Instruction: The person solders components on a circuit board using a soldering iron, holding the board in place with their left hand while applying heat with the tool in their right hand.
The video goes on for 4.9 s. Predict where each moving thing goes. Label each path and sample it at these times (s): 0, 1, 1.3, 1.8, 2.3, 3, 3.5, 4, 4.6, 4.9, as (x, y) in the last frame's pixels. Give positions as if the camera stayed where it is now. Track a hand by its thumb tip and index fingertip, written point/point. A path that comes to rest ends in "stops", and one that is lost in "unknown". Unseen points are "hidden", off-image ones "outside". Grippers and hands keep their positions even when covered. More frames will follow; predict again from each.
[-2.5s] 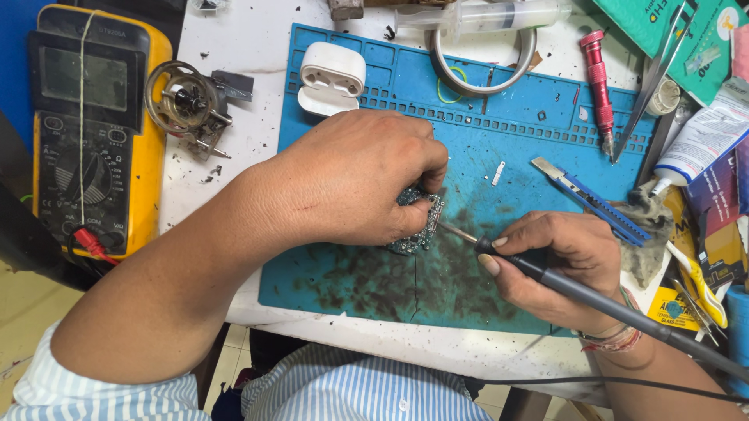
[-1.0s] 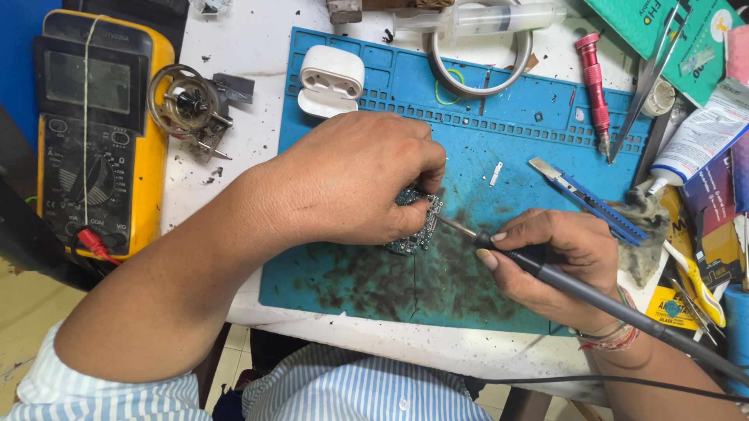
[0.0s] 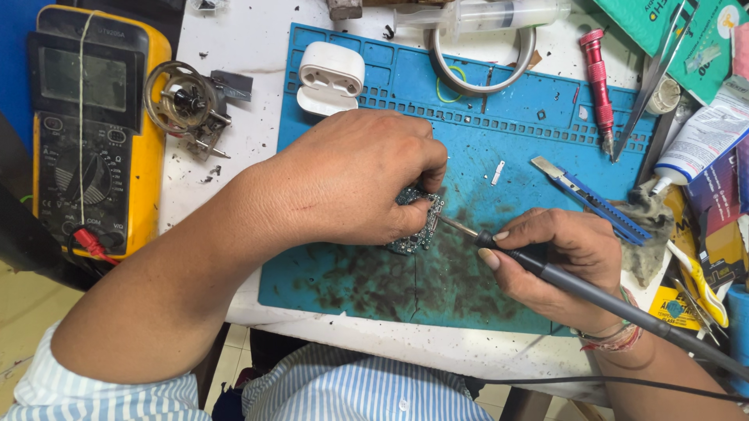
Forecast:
black soldering iron: (586, 292) (587, 292) (587, 293) (587, 293) (587, 293) (587, 292) (587, 294) (586, 293) (595, 279) (592, 283)
right hand: (491, 254)/(508, 245) (490, 253)/(507, 244) (491, 254)/(507, 244) (491, 254)/(508, 245) (492, 255)/(508, 244) (492, 254)/(509, 245) (491, 255)/(507, 245) (490, 254)/(504, 245) (512, 233)/(527, 225) (508, 228)/(524, 224)

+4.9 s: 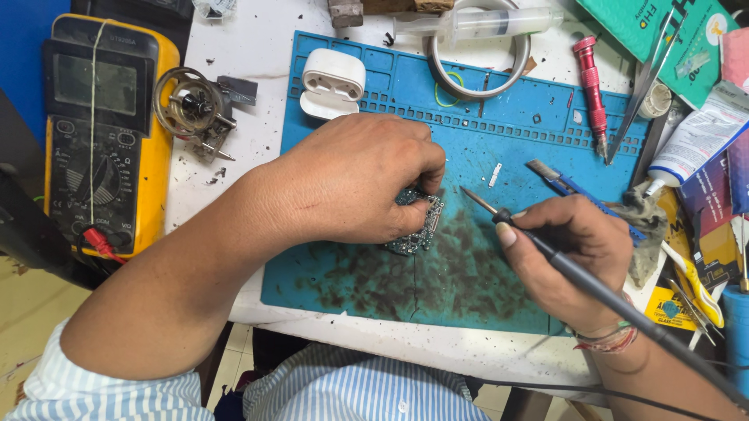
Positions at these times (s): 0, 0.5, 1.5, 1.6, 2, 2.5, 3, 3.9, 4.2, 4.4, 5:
black soldering iron: (591, 284) (549, 313) (598, 301) (597, 299) (591, 294) (584, 294) (587, 299) (587, 299) (585, 298) (592, 298) (507, 332)
left hand: (416, 213)/(417, 191) (413, 212)/(414, 191) outside/(445, 365) outside/(458, 408) outside/(458, 414) outside/(449, 386) (406, 252)/(416, 190) (402, 248)/(419, 191) stops
right hand: (507, 230)/(524, 225) (504, 269)/(499, 257) (512, 244)/(527, 241) (511, 240)/(529, 239) (513, 240)/(528, 237) (509, 246)/(524, 242) (495, 257)/(510, 248) (487, 258)/(500, 248) (487, 257)/(500, 248) (495, 253)/(510, 245) (493, 292)/(469, 270)

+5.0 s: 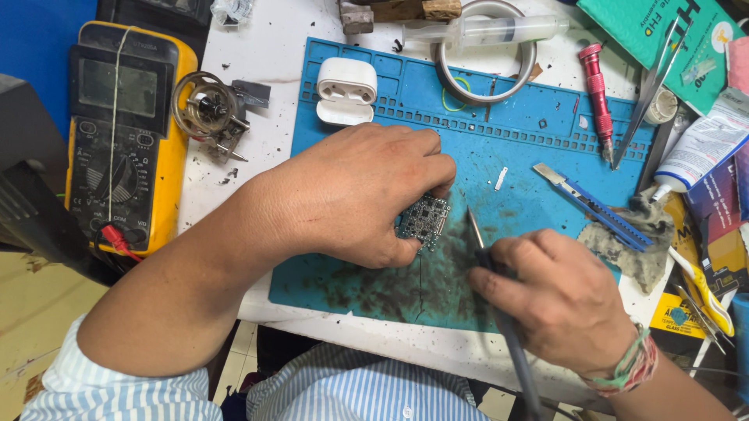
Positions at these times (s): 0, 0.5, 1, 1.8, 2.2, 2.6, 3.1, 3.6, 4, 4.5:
black soldering iron: (511, 337) (601, 301) (618, 298) (587, 340) (564, 349) (587, 308) stops
right hand: (498, 297)/(474, 274) (512, 237)/(528, 231) (519, 240)/(532, 245) (499, 278)/(514, 277) (499, 303)/(501, 290) (495, 270)/(509, 260) (488, 273)/(501, 261) (488, 270)/(503, 257) stops

